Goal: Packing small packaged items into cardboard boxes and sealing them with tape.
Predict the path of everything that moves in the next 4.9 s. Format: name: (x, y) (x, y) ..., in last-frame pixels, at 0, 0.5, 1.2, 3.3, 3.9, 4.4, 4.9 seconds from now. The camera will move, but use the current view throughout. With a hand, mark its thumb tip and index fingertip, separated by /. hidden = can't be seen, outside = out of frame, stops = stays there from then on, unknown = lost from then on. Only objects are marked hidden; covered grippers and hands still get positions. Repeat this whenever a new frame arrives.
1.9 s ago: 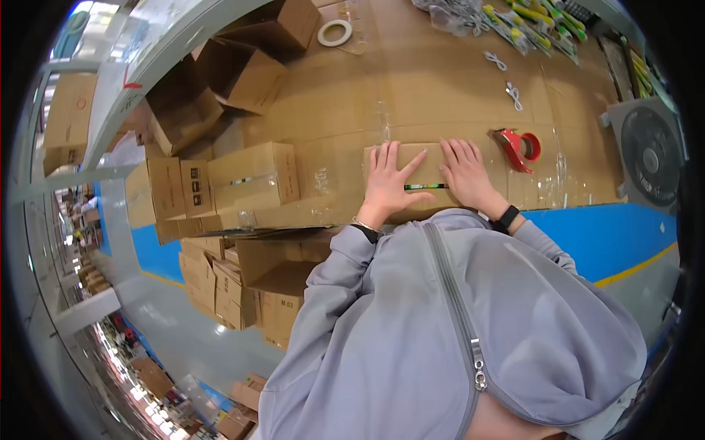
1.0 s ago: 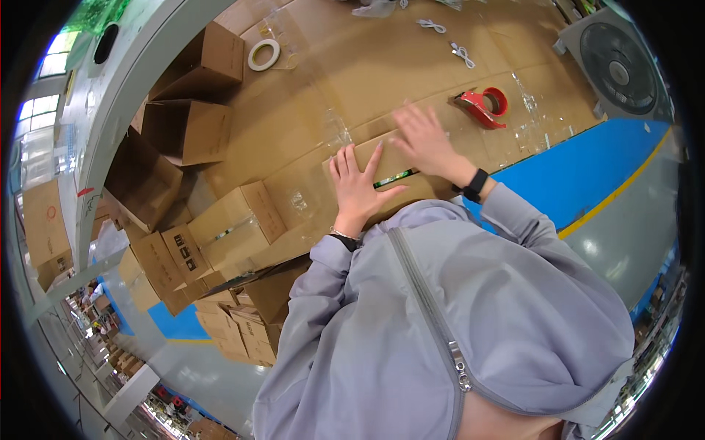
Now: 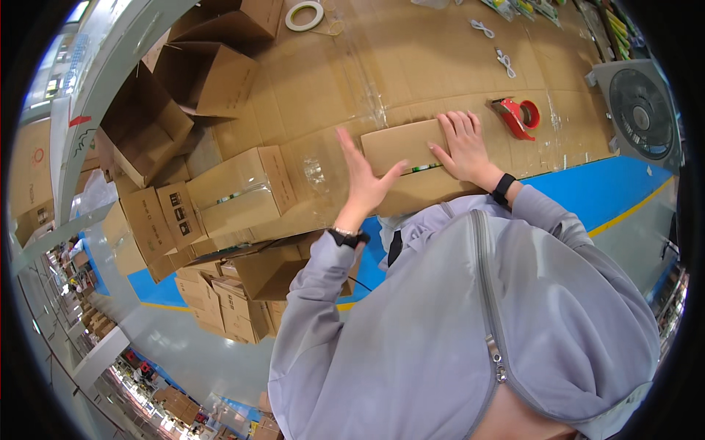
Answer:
closed cardboard box with green items inside: (413, 167) (418, 167) (428, 160) (406, 158) stops
red tape dispenser: (517, 117) (517, 117) (512, 113) (437, 169) (434, 171) (434, 171) (424, 173)
left hand: (394, 157)/(343, 129) (432, 178)/(416, 131) (428, 173)/(413, 140) (402, 178)/(402, 168) (399, 174)/(391, 162) (399, 173)/(402, 169) (388, 171)/(392, 178)
right hand: (434, 145)/(443, 116) (431, 148)/(440, 116) (504, 121)/(521, 116) (441, 141)/(455, 155) (441, 142)/(455, 156) (439, 141)/(454, 155) (435, 178)/(444, 165)

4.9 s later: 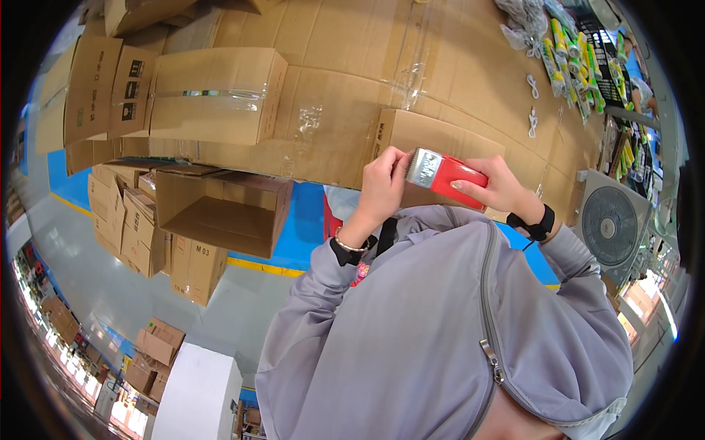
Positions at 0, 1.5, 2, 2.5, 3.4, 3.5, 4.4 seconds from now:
closed cardboard box with green items inside: (441, 152) (438, 160) (439, 162) (439, 162) (439, 162) (439, 162) (427, 167)
red tape dispenser: (447, 177) (437, 177) (436, 176) (433, 177) (434, 175) (434, 176) (490, 191)
left hand: (411, 155)/(406, 163) (380, 147)/(375, 155) (351, 135)/(342, 144) (368, 116)/(347, 114) (356, 103)/(347, 95) (367, 121)/(367, 120) (354, 130)/(351, 136)
right hand: (457, 187)/(463, 179) (443, 186)/(455, 174) (441, 182)/(452, 176) (438, 183)/(452, 180) (435, 182)/(449, 179) (435, 182)/(449, 181) (505, 201)/(502, 195)

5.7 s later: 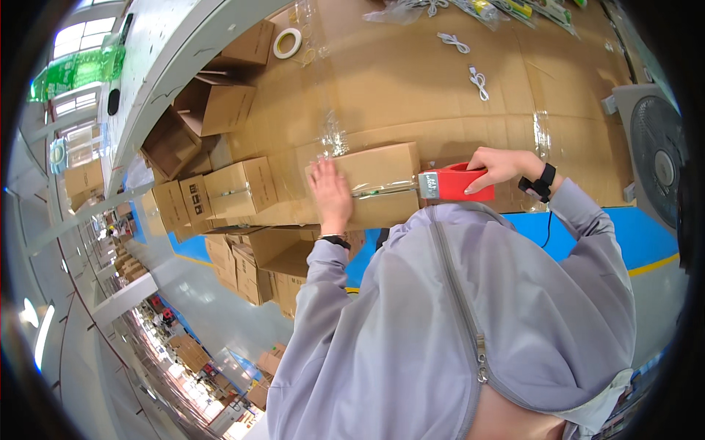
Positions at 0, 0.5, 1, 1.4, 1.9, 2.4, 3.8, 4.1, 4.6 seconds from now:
closed cardboard box with green items inside: (369, 187) (366, 186) (367, 190) (367, 194) (367, 201) (374, 202) (350, 203) stops
red tape dispenser: (455, 184) (459, 185) (451, 182) (440, 184) (437, 179) (467, 156) (476, 160) stops
left hand: (342, 175)/(329, 158) (403, 169)/(396, 143) (404, 167)/(397, 141) (406, 163)/(398, 138) (403, 159)/(396, 135) (402, 174)/(408, 158) (226, 307)/(266, 272) (221, 307)/(248, 271) (226, 300)/(241, 260)
right hand: (469, 191)/(480, 182) (473, 191)/(484, 188) (447, 181)/(463, 177) (437, 169)/(444, 166) (427, 164)/(431, 157) (460, 142)/(463, 140) (353, 306)/(356, 310) (339, 294)/(342, 296) (329, 284)/(328, 282)

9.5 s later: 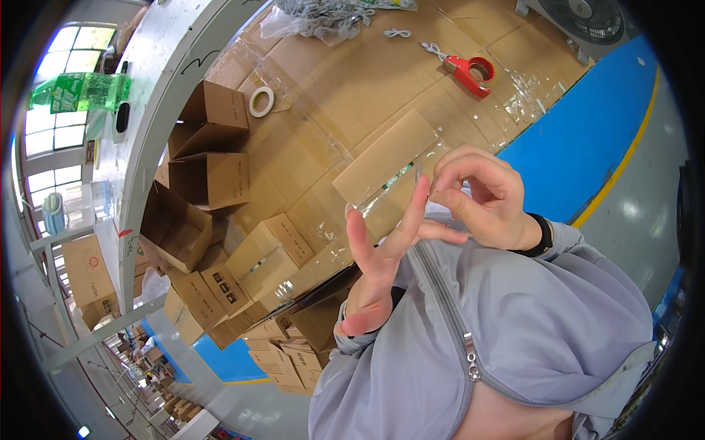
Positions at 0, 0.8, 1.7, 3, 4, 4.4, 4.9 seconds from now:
left hand: (326, 332)/(320, 215) (335, 331)/(328, 212) (327, 327)/(330, 206) (367, 198)/(348, 121) (337, 221)/(319, 151) (333, 223)/(314, 217) (381, 206)/(369, 197)

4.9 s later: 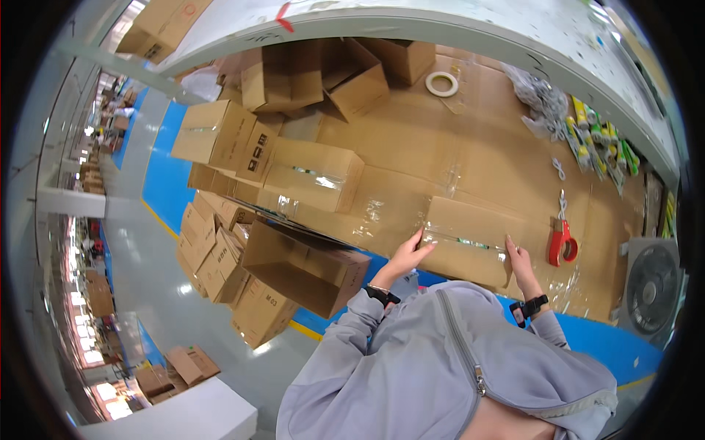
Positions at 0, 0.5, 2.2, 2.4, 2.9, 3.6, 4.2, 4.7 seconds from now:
closed cardboard box with green items inside: (468, 242) (436, 206) (314, 168) stops
open empty cardboard box: (282, 77) (282, 77) (302, 76) (314, 81) (364, 79) (508, 206) (492, 229) (485, 239)
left hand: (432, 243)/(429, 227) (374, 221)/(375, 190) (257, 105)/(253, 93) (260, 95)/(270, 95) (310, 96)/(320, 93) (455, 178)/(450, 165) (470, 187)/(462, 156) (446, 250)/(436, 229)
right hand: (508, 241)/(504, 252) (499, 208)/(490, 227) (434, 231)/(437, 227) (433, 223)/(437, 219) (484, 285)/(485, 282) unknown

